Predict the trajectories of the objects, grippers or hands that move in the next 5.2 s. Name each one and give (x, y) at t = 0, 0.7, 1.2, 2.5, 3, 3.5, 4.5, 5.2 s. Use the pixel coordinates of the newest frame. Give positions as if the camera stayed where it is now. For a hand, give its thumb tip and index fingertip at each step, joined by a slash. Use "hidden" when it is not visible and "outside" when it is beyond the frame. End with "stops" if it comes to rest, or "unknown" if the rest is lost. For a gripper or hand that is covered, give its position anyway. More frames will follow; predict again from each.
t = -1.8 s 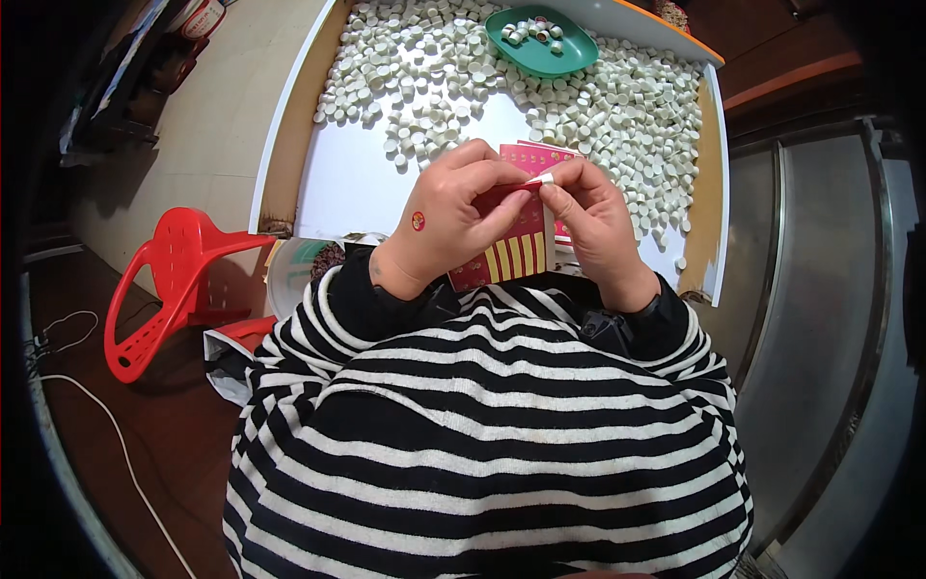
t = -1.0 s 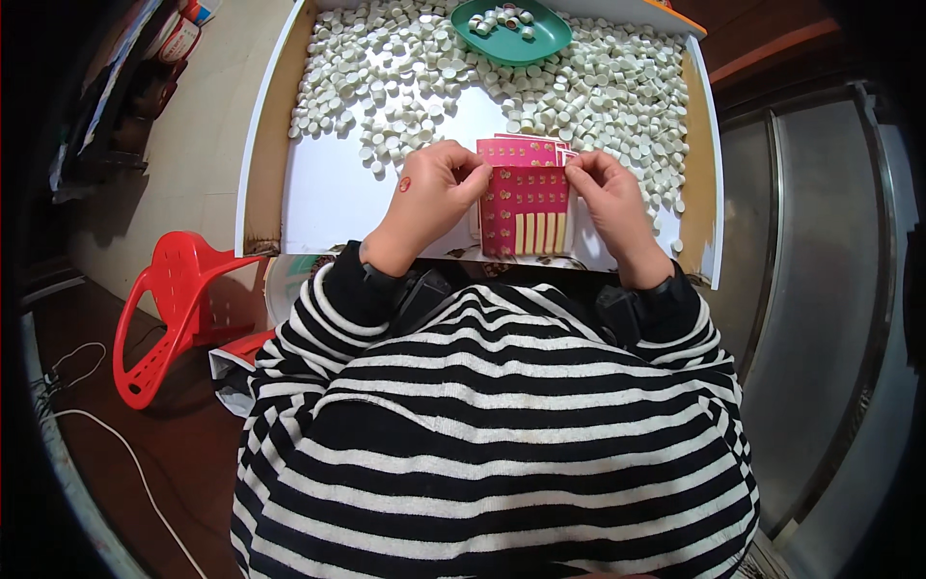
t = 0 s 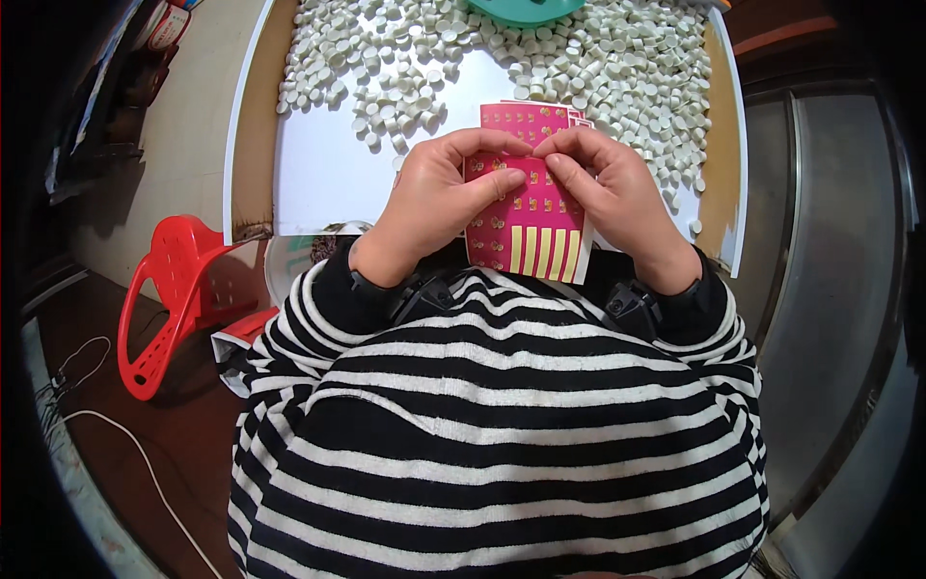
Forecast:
pink and gold sticker sheet: (528, 214) (524, 232) (519, 213) (508, 218) (509, 218) (511, 216) (511, 218) (512, 224)
left hand: (520, 173)/(527, 151) (513, 186)/(517, 177) (514, 183)/(515, 166) (504, 164)/(508, 168) (498, 157)/(502, 161) (504, 162)/(506, 166) (505, 179)/(505, 164) (509, 175)/(503, 159)
right hand: (547, 162)/(538, 161) (546, 176)/(538, 172) (552, 187)/(547, 173) (532, 175)/(525, 157) (532, 173)/(531, 156) (527, 175)/(523, 162) (535, 184)/(531, 159) unknown

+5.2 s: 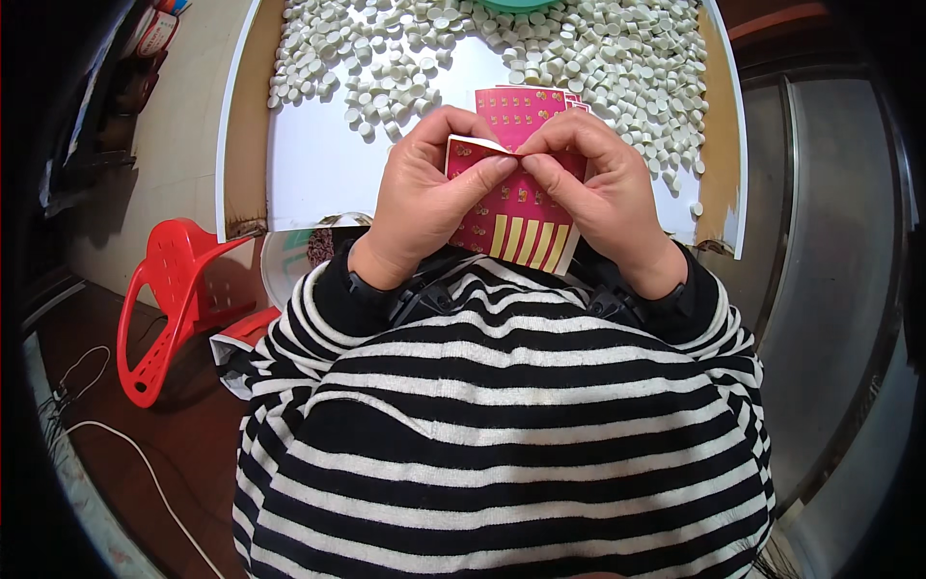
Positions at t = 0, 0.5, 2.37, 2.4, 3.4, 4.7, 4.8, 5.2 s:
left hand: (509, 157)/(503, 141) (502, 155)/(499, 150) (478, 133)/(481, 140) (481, 134)/(485, 141) (495, 147)/(501, 146) (487, 140)/(480, 103) (489, 141)/(480, 104) (505, 158)/(504, 145)

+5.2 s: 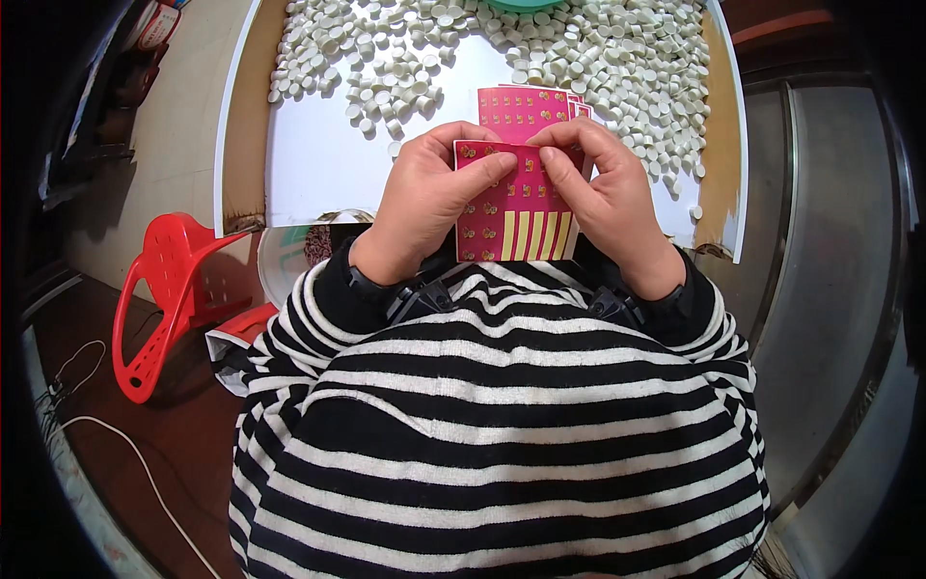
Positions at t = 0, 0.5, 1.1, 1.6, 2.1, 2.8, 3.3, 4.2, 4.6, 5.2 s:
pink and gold sticker sheet: (518, 203) (518, 199) (527, 176) (529, 166) (520, 183) (518, 195) (514, 173) (519, 163) (524, 148) (525, 144)
narrow pink sticker strip: hidden hidden hidden hidden hidden hidden hidden (548, 125) (672, 85) (502, 116)
left hand: (507, 157)/(506, 144) (508, 166)/(512, 153) (520, 174)/(520, 154) (524, 176)/(527, 165) (514, 172)/(520, 161) (513, 188)/(520, 168) (515, 183)/(523, 161) (516, 171)/(521, 154) (504, 155)/(489, 130) (494, 158)/(515, 150)
right hand: (547, 150)/(537, 146) (543, 166)/(535, 156) (560, 148)/(560, 129) (572, 124)/(566, 104) (534, 185)/(524, 155) (533, 186)/(525, 174) (555, 152)/(548, 148) (569, 124)/(565, 119) (666, 89)/(664, 87) (532, 148)/(530, 131)

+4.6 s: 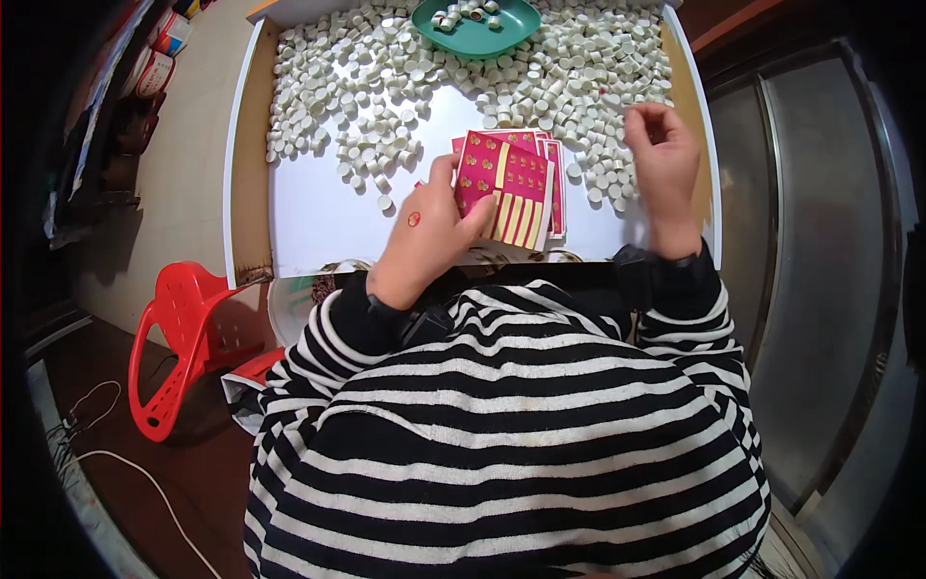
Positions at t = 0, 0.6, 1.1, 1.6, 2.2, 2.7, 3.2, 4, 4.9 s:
pink and gold sticker sheet: (503, 188) (483, 193) stops
narrow pink sticker strip: (634, 107) (467, 166) (501, 174) (489, 173) (493, 173) (495, 175) (494, 168) (502, 162) (469, 166)
small white cylindrical piece: hidden hidden hidden hidden hidden hidden hidden (467, 161) (453, 173)
left hand: (483, 198)/(468, 176) (472, 204)/(491, 194) (446, 210)/(459, 203) (437, 198)/(444, 184) (431, 214)/(431, 192) (390, 186)/(376, 177) (380, 183)/(370, 175) (476, 177)/(482, 141) (462, 183)/(460, 152)
right hand: (629, 112)/(627, 110) (502, 192)/(497, 178) (518, 174)/(520, 159) (518, 172)/(515, 159) (510, 173)/(511, 161) (514, 174)/(515, 162) (513, 169)/(514, 156) (523, 148)/(559, 137) (500, 154)/(520, 151)

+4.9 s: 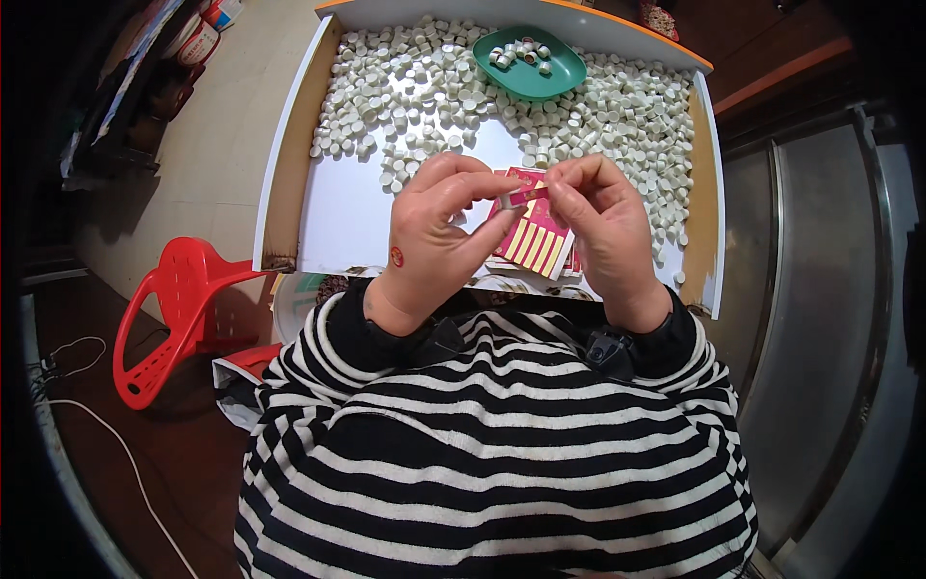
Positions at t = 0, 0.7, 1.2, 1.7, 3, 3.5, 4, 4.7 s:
narrow pink sticker strip: (528, 195) (517, 202) (517, 209) hidden hidden (424, 216) stops
small white cylindrical piece: (511, 200) (514, 202) (517, 208) hidden hidden (425, 215) stops
left hand: (507, 211)/(513, 182) (501, 209)/(514, 185) (522, 224)/(523, 183) (493, 203)/(492, 197) (464, 183)/(455, 169) (521, 195)/(521, 191) (521, 192)/(515, 197) (520, 188)/(509, 193)
right hand: (547, 191)/(563, 190) (536, 210)/(542, 202) (534, 204)/(536, 200) (525, 214)/(535, 189) (551, 194)/(552, 182) (558, 196)/(552, 189) (554, 191)/(553, 182) (539, 206)/(538, 191)

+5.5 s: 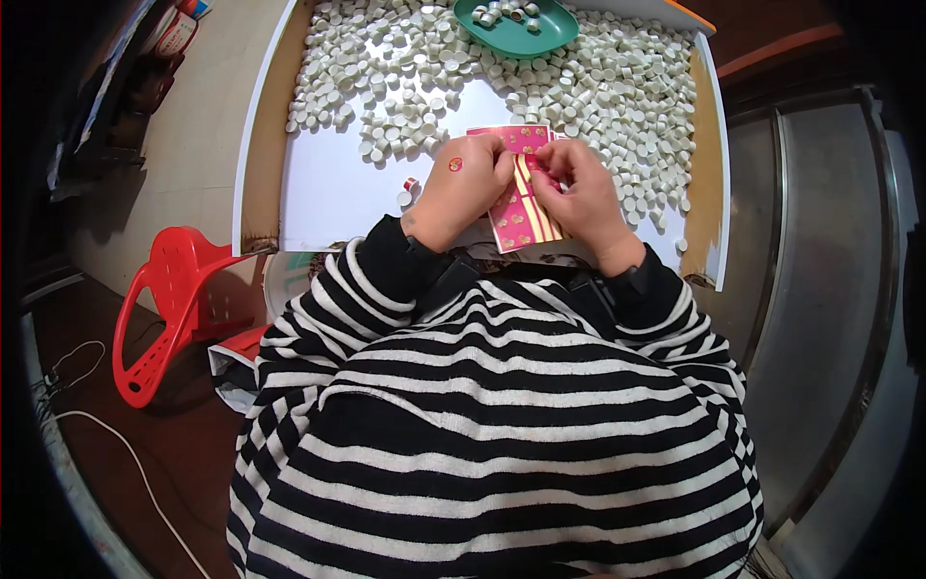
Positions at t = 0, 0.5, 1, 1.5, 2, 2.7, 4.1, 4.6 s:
narrow pink sticker strip: (538, 168) (543, 150) (543, 139) (554, 155) (544, 165) (521, 179) (495, 173) (507, 190)
small white cylindrical piece: hidden hidden hidden hidden hidden (491, 176) (492, 171) (507, 188)
left hand: (510, 154)/(500, 157) (428, 132)/(417, 125) (442, 127)/(432, 121) (443, 132)/(438, 124) (442, 144)/(434, 135) (491, 186)/(484, 168) (482, 180)/(487, 157) (510, 208)/(514, 174)
right hand: (542, 177)/(552, 165) (558, 175)/(569, 152) (563, 159)/(574, 138) (566, 156)/(576, 147) (557, 159)/(570, 152) (529, 178)/(580, 181) (527, 188)/(541, 183) (523, 183)/(531, 184)

